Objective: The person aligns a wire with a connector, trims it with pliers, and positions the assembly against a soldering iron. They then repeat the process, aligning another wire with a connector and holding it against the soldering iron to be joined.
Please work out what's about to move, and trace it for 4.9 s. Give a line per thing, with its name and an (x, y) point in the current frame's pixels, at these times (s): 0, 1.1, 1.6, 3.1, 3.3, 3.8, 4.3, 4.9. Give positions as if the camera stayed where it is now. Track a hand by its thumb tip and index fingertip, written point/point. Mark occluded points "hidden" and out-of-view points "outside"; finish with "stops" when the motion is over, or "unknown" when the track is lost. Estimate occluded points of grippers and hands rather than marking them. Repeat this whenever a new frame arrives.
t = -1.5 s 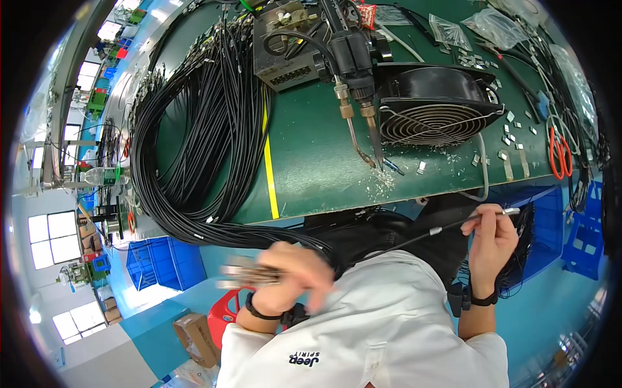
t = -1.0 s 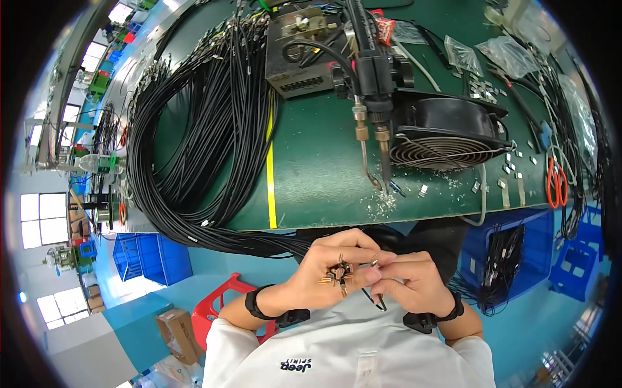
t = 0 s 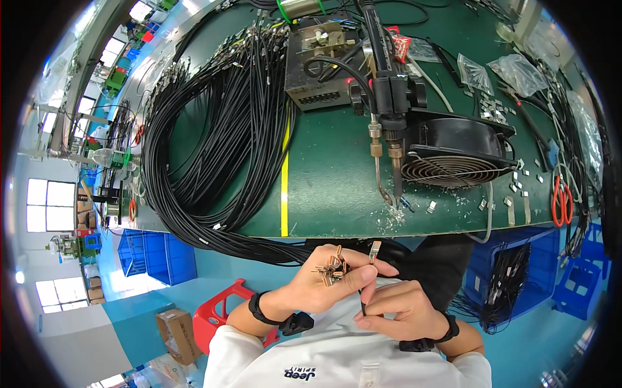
bundle of black cables with metal connectors: (331, 269) (356, 256) (342, 228) stops
single black cable with silver connector: (371, 262) (405, 241) (394, 219) stops
left hand: (374, 272)/(386, 277) (389, 247)/(397, 240) (387, 227)/(389, 221) stops
right hand: (360, 325)/(367, 319) (417, 249)/(421, 232) (411, 225)/(412, 207) stops

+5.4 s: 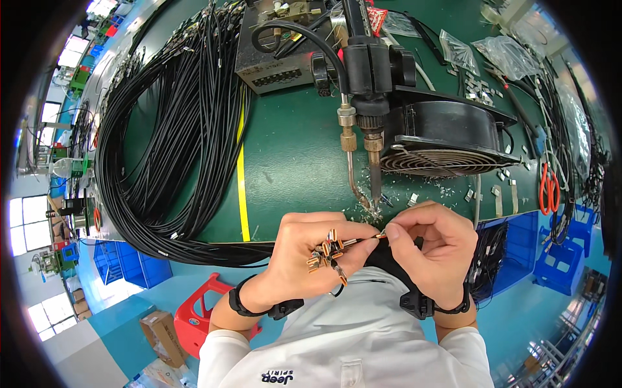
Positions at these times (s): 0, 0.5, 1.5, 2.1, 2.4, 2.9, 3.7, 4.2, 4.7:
bundle of black cables with metal connectors: (328, 252) (316, 226) (313, 234) (308, 300) (340, 282) (334, 299) (309, 273) (304, 278) (304, 281)
single black cable with silver connector: (379, 236) (374, 218) (373, 221) (367, 279) (388, 276) (383, 293) (363, 283) (361, 287) (361, 289)
red-handled pliers: (548, 186) (548, 186) (548, 186) (545, 174) (554, 184) (422, 292) (415, 300) (413, 300) (410, 303)
left hand: (366, 244)/(370, 234) (363, 227)/(365, 220) (360, 228)/(363, 221) (347, 282)/(354, 282) (368, 280)/(375, 276) (363, 298)/(374, 292) (348, 286)/(352, 289) (347, 289)/(350, 292) (346, 292)/(348, 293)
right hand: (392, 230)/(394, 218) (395, 222)/(394, 206) (391, 224)/(388, 207) (538, 184)/(544, 176) (553, 185)/(558, 177) (398, 288)/(421, 249) (410, 305)/(405, 282) stops

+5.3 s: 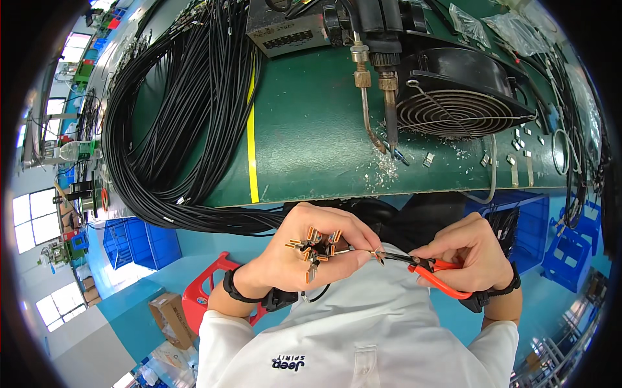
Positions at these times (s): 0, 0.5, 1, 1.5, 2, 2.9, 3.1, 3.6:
bundle of black cables with metal connectors: (315, 248) (314, 255) (323, 255) (321, 244) (336, 233) stops
single black cable with silver connector: (376, 255) (375, 259) (383, 259) (388, 230) (388, 215) (389, 221) stops
red-handled pliers: (429, 270) (428, 271) (436, 270) (549, 155) stops
left hand: (360, 260)/(364, 259) (358, 263)/(366, 261) (365, 265)/(372, 263) (364, 236)/(369, 231) (375, 221)/(379, 218) (375, 225)/(380, 222) stops
right hand: (427, 277)/(419, 257) (429, 278)/(420, 258) (441, 280)/(433, 257) (554, 151)/(560, 148) (399, 224)/(409, 207) (397, 225)/(397, 206) stops

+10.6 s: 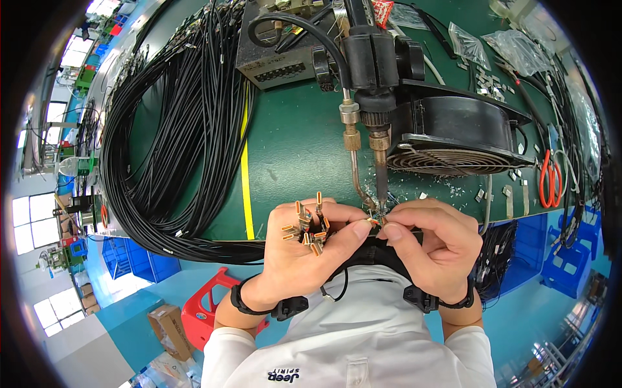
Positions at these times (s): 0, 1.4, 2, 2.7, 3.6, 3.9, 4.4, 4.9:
bundle of black cables with metal connectors: (308, 228) (318, 269) (324, 269) (341, 292) (311, 274) (315, 276) (316, 287) (315, 293)
single black cable with silver connector: (375, 221) (383, 258) (390, 259) (391, 275) (372, 280) (372, 284) (372, 293) (370, 298)
red-handled pliers: (549, 178) (549, 178) (549, 178) (570, 194) (427, 292) (423, 296) (423, 301) (422, 305)
small blue metal pick tool: hidden (389, 208) (400, 211) (402, 191) stops
left hand: (362, 228)/(364, 225) (363, 265)/(370, 255) (369, 266)/(377, 256) (371, 282)/(381, 275) (356, 281)/(360, 283) (357, 286)/(362, 285) (355, 296)/(364, 295) (349, 301)/(359, 302)
right hand: (390, 229)/(396, 215) (399, 213)/(408, 204) (412, 217)/(424, 210) (565, 185)/(576, 175) (421, 298)/(423, 271) (425, 301)/(420, 281) (431, 303)/(421, 285) (431, 309)/(419, 291)

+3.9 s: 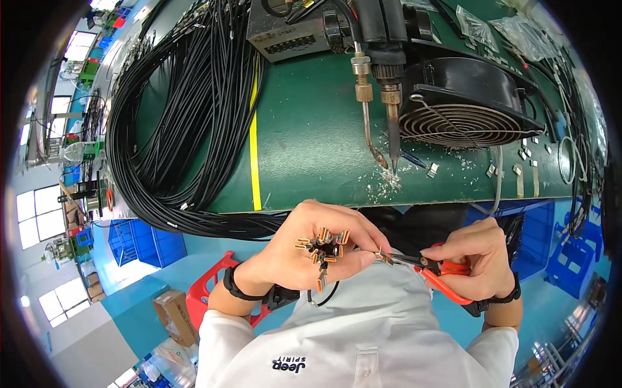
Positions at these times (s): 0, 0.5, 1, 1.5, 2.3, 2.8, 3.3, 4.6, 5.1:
bundle of black cables with metal connectors: (323, 247) (323, 260) (322, 267) (319, 270) (321, 267) (322, 268) (334, 247) (332, 232) (332, 225)
single black cable with silver connector: (382, 257) (382, 267) (379, 273) (379, 276) (379, 274) (380, 276) (401, 242) (398, 212) (396, 205)
red-handled pliers: (435, 271) (435, 276) (434, 279) (435, 282) (433, 282) (435, 283) (567, 178) (561, 155) (561, 155)
left hand: (366, 259)/(371, 258) (363, 270)/(373, 269) (357, 277)/(368, 276) (362, 275)/(365, 277) (359, 278)/(368, 276) (361, 275)/(368, 275) (377, 250)/(388, 243) (377, 224)/(384, 211) (375, 217)/(384, 202)
right hand: (435, 279)/(430, 257) (442, 282)/(431, 262) (441, 288)/(429, 268) (442, 290)/(428, 269) (435, 293)/(425, 274) (434, 294)/(426, 275) (567, 168)/(569, 163) (414, 216)/(418, 200) (411, 208)/(414, 189)

